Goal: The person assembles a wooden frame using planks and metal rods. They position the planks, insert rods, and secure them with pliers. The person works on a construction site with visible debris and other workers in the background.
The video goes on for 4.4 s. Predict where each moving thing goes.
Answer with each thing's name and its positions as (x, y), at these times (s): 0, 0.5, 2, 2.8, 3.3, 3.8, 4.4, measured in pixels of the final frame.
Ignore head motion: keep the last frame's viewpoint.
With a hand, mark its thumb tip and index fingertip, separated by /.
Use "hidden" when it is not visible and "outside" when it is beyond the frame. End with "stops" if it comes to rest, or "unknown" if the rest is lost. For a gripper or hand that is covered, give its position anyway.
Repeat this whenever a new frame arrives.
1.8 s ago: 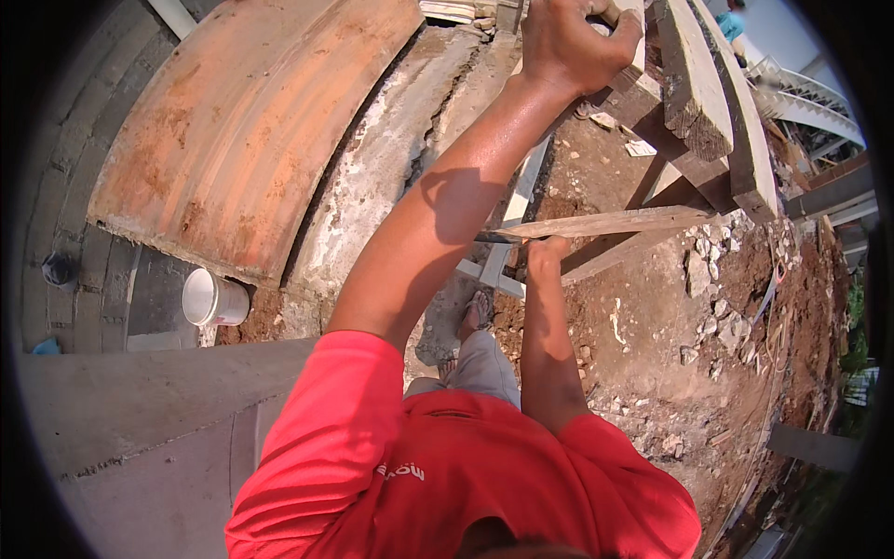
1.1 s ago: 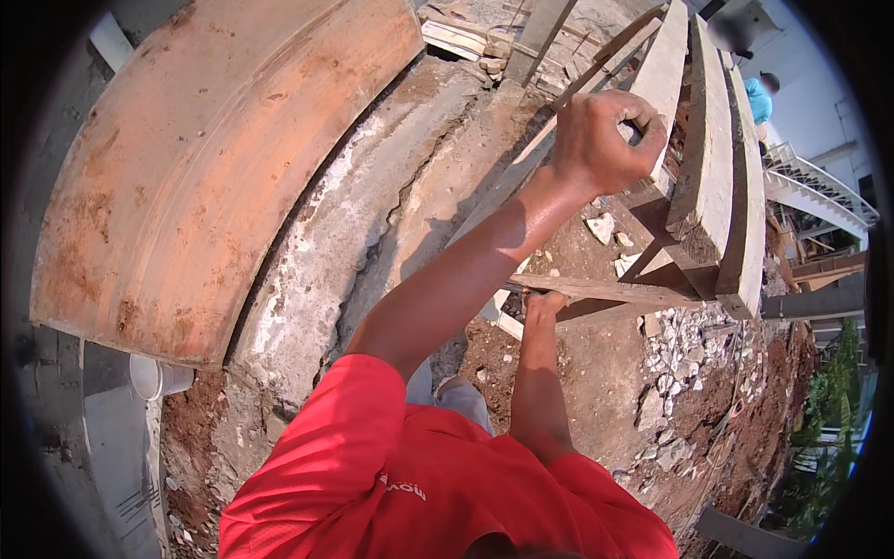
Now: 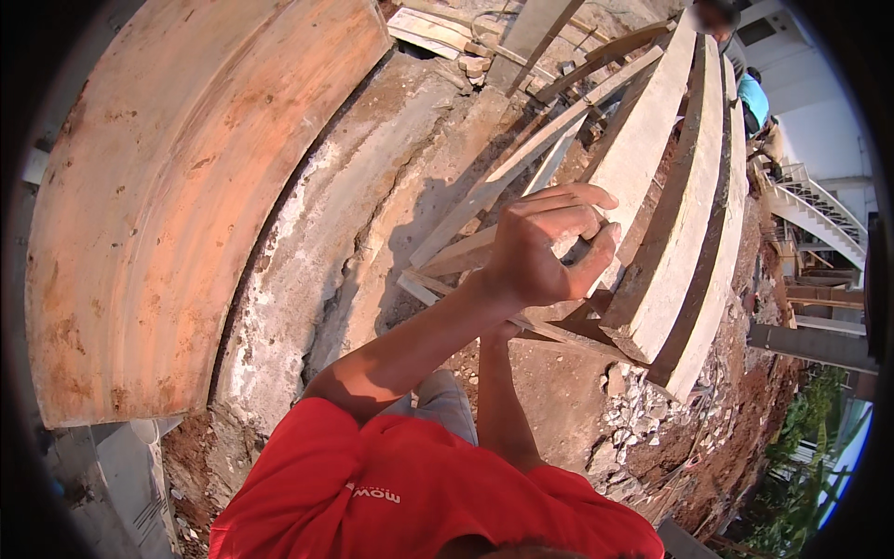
wooden trestle with three top planks: (650, 210) (643, 185) (645, 178) (593, 193) (597, 229) (561, 238) (608, 259)
black long-handled pliers: hidden hidden (627, 340) (597, 334) (580, 331) (613, 388) (629, 351)
thin tie wire: hidden hidden hidden (495, 150) (506, 178) hidden hidden
left hand: (607, 233)/(592, 236) (607, 191)/(596, 202) (526, 136)/(522, 147) (516, 154)/(515, 156) (546, 158)/(540, 171) (509, 129)/(491, 97) (557, 142)/(548, 153)
right hand: (522, 299)/(509, 288) (529, 289)/(517, 279) (671, 332)/(642, 325) (621, 309)/(607, 305) (636, 314)/(634, 306) (670, 353)/(659, 357) (704, 315)/(687, 299)

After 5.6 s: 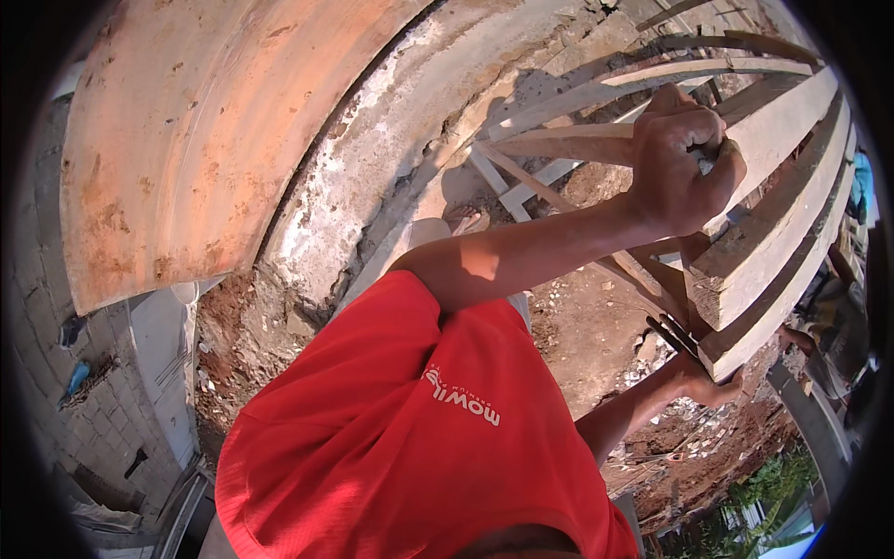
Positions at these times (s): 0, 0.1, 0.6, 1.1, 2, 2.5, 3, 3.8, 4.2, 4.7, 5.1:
wooden trestle with three top planks: (740, 224) (755, 225) (750, 208) (771, 191) (743, 195) stops
black long-handled pliers: (677, 340) (680, 344) (666, 350) hidden hidden hidden (712, 277) (694, 300) (691, 317) (697, 330) (745, 341)
left hand: (720, 145)/(715, 161) (723, 171)/(719, 190) (704, 164)/(698, 181) (711, 167)/(711, 182) (437, 246)/(431, 230) (445, 293)/(440, 271) (414, 344)/(406, 336) (742, 203)/(734, 131) (741, 157)/(695, 63) (742, 156)/(702, 71) (749, 196)/(712, 118)
right hand: (740, 370)/(741, 362) (732, 375)/(734, 373) (720, 376)/(726, 353) (782, 300)/(779, 309) (781, 253)/(775, 261) (778, 250)/(775, 257) (783, 228)/(799, 227) (776, 252)/(766, 259) (766, 266)/(753, 268) (776, 281)/(764, 273) (752, 306)/(740, 304)

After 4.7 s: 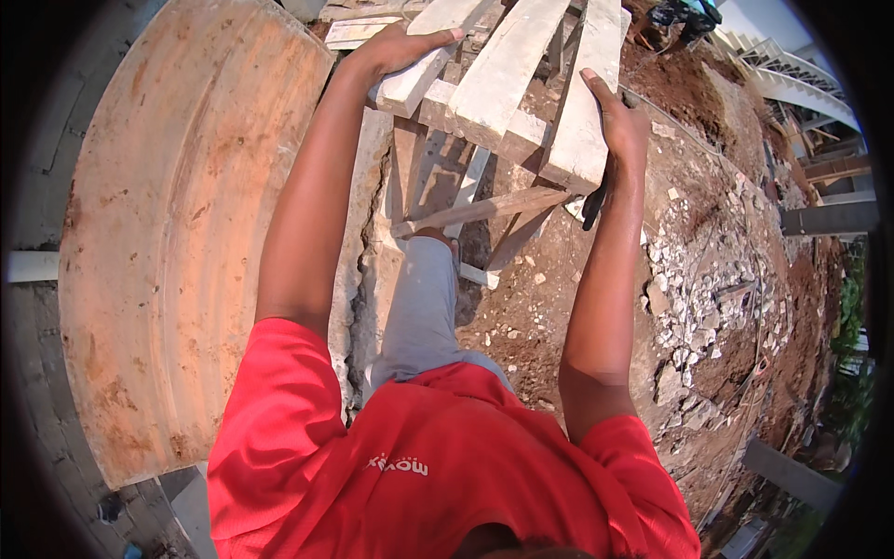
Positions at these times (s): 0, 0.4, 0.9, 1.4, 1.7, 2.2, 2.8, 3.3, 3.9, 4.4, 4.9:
black long-handled pliers: (596, 196) (641, 153) (643, 71) (634, 66) (656, 13) outside (626, 11) (630, 25) (637, 29) hidden hidden
left hand: (461, 47)/(421, 40) (470, 55)/(428, 54) (458, 76)/(419, 68) (461, 77)/(421, 69) (461, 75)/(420, 68) (459, 93)/(414, 81) (454, 118)/(406, 99) (446, 152)/(396, 138) (436, 58)/(403, 87) unknown
right hand: (586, 77)/(596, 96) (603, 120)/(616, 142) (605, 42)/(635, 70) (594, 46)/(633, 76) outside/(644, 22) outside (599, 4)/(635, 11) (602, 15)/(629, 37) (619, 16)/(629, 38) unknown

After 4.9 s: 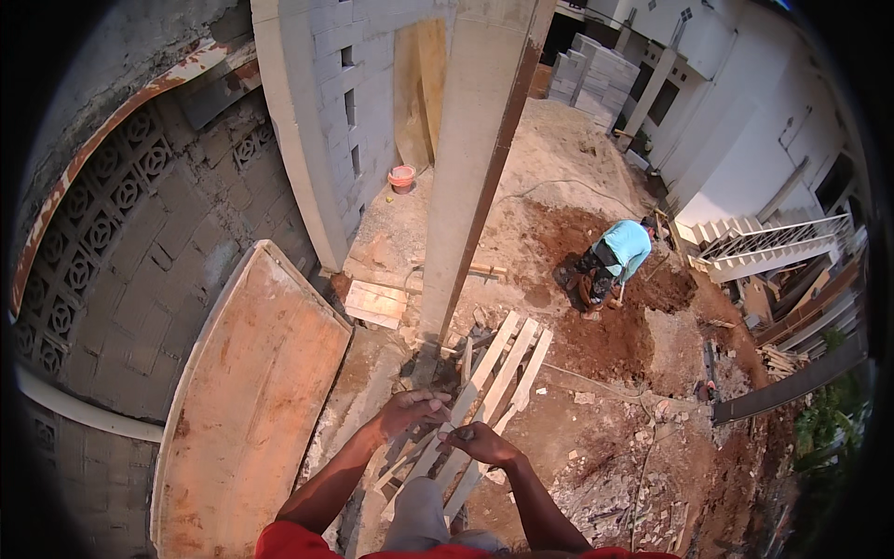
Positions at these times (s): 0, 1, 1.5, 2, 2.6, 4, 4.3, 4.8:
black long-handled pliers: (467, 435) (564, 287) (610, 219) (641, 237) (641, 207) outside outside outside
thin tie wire: (441, 423) (496, 258) (550, 181) (690, 181) (672, 170) outside outside outside
left hand: (436, 404)/(446, 399) (459, 193)/(453, 196) (524, 133)/(517, 136) outside outside outside outside outside
right hand: (440, 440)/(442, 447) (539, 276)/(522, 282) (590, 201)/(574, 209) (659, 188)/(651, 192) (649, 163)/(643, 165) outside outside outside

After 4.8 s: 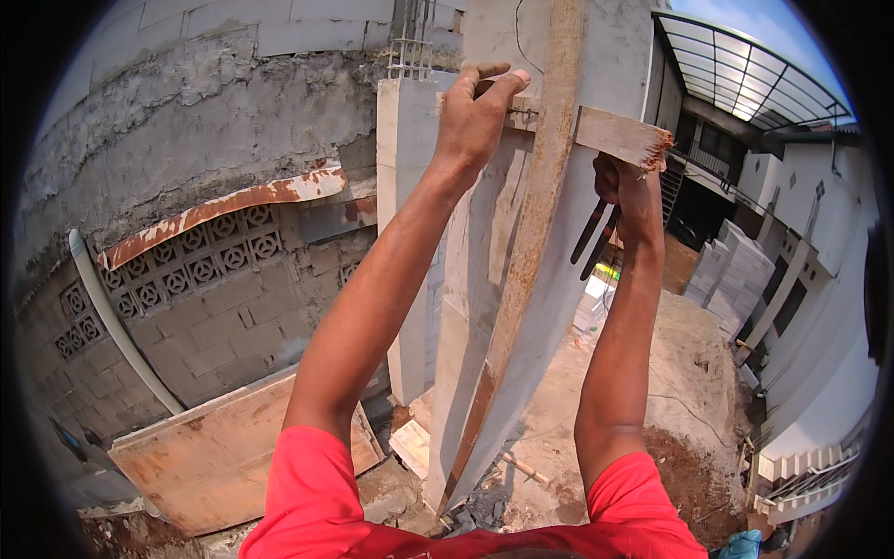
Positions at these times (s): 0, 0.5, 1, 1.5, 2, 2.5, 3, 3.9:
black long-handled pliers: (601, 224) (580, 247) (570, 268) (584, 273) (574, 300) (596, 333) (599, 353) (625, 323)
thin tie wire: (522, 42) (525, 49) (548, 97) (599, 121) (586, 150) (599, 193) (599, 195) (612, 149)
left hand: (522, 75)/(508, 73) (552, 77)/(545, 71) (550, 77)/(547, 81) (583, 130)/(575, 117) (582, 154)/(575, 143) (580, 162)/(582, 140) (596, 160)/(592, 141) (591, 147)/(590, 139)
right hand: (613, 137)/(610, 157) (581, 167)/(589, 160) (561, 162)/(594, 146) (583, 172)/(602, 156) (567, 172)/(575, 153) (607, 220)/(606, 202) (612, 207)/(617, 208) (608, 171)/(618, 157)

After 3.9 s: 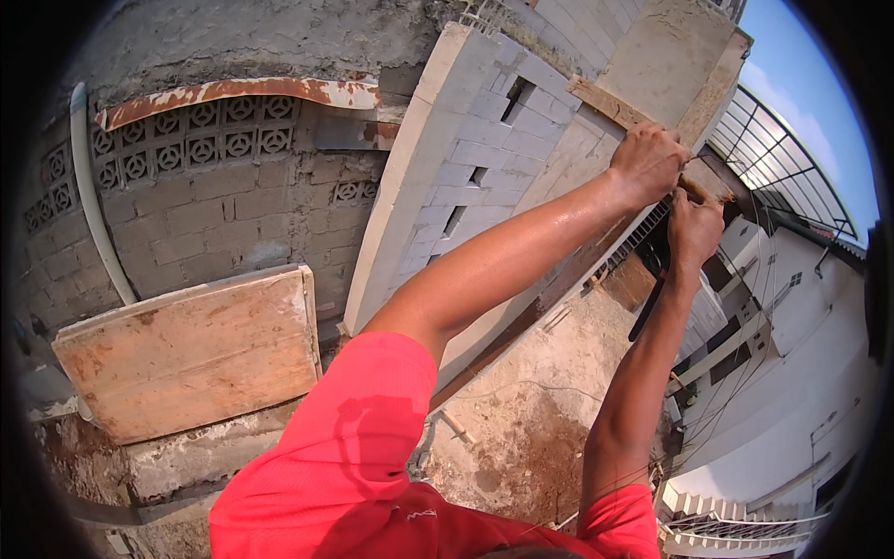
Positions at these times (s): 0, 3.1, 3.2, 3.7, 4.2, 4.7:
black long-handled pliers: (652, 296) (714, 261) (713, 259) (736, 231) (719, 238) (722, 232)
thin tie wire: (687, 175) (696, 177) (695, 178) (703, 160) (694, 159) (691, 154)
left hand: (678, 167)/(677, 161) (680, 185)/(674, 147) (680, 185)/(673, 146) (685, 182)/(681, 141) (676, 177)/(677, 141) (684, 187)/(686, 135)
right hand: (678, 187)/(684, 180) (711, 265)/(716, 253) (710, 260)/(715, 248) (731, 212)/(737, 204) (696, 246)/(719, 246) (713, 221)/(715, 243)

